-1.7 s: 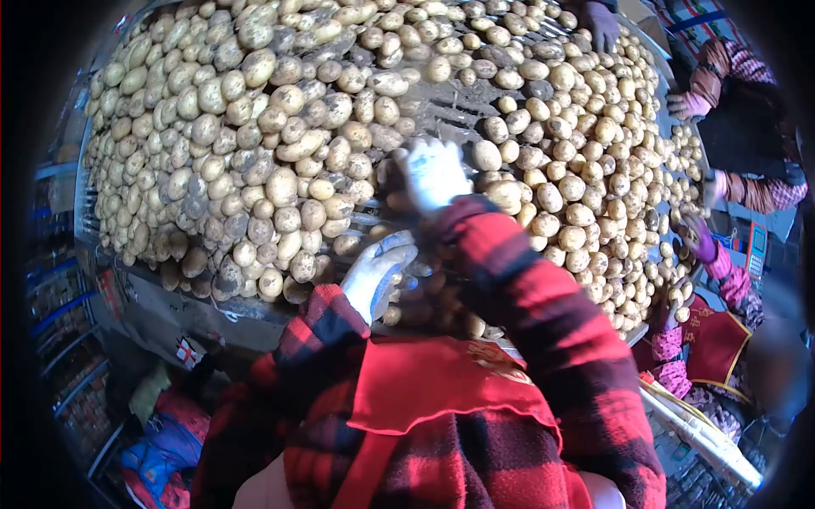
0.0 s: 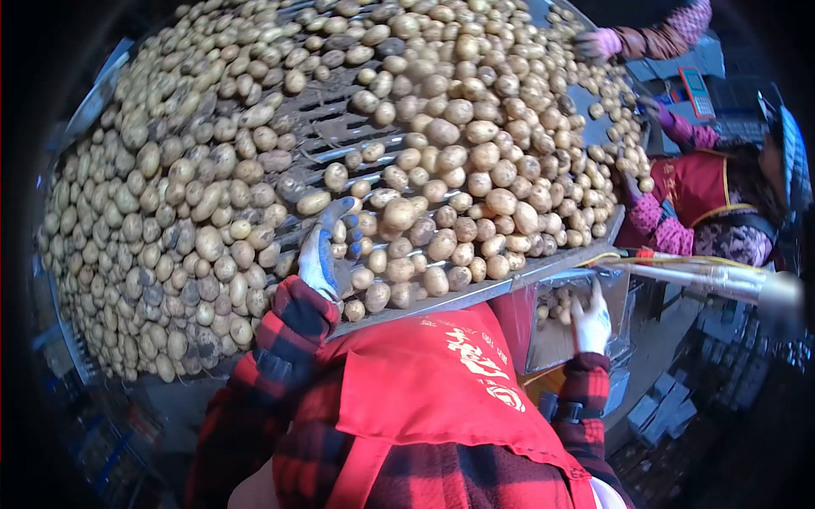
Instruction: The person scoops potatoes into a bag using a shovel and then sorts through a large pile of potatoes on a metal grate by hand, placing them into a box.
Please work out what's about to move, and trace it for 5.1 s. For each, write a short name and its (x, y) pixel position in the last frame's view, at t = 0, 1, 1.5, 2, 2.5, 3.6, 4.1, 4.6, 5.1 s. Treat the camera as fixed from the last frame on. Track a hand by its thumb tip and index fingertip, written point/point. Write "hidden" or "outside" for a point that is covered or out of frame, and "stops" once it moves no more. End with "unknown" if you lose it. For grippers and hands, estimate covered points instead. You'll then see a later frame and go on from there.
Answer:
handful of small potatoes: hidden hidden hidden (348, 239) (307, 190) (286, 144) (284, 147) (292, 158) (258, 181)
left hand: (336, 210)/(348, 204) (340, 209)/(358, 206) (336, 212)/(354, 204) (347, 214)/(369, 210) (302, 158)/(317, 148) (278, 129)/(296, 108) (274, 134)/(284, 113) (265, 147)/(289, 126) (256, 158)/(278, 144)
right hand: (565, 295)/(583, 279) (448, 184)/(449, 140) (365, 46)/(366, 23) (345, 119)/(337, 96) (311, 78)/(311, 74) (349, 29)/(350, 23) (256, 49)/(247, 40) (268, 88)/(263, 81) (221, 84)/(217, 80)

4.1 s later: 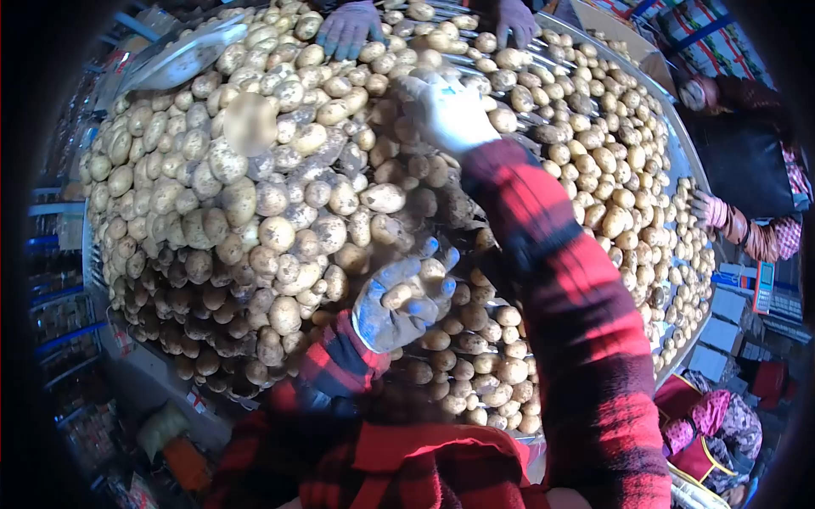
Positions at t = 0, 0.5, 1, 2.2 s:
handful of small potatoes: (413, 285) (414, 297) (371, 308) (336, 313)
left hand: (406, 262)/(426, 241) (388, 262)/(425, 257) (378, 285)/(407, 276) (324, 285)/(346, 289)
right hand: (415, 112)/(408, 90) (429, 223)/(422, 199) (356, 130)/(352, 118) (291, 156)/(276, 125)

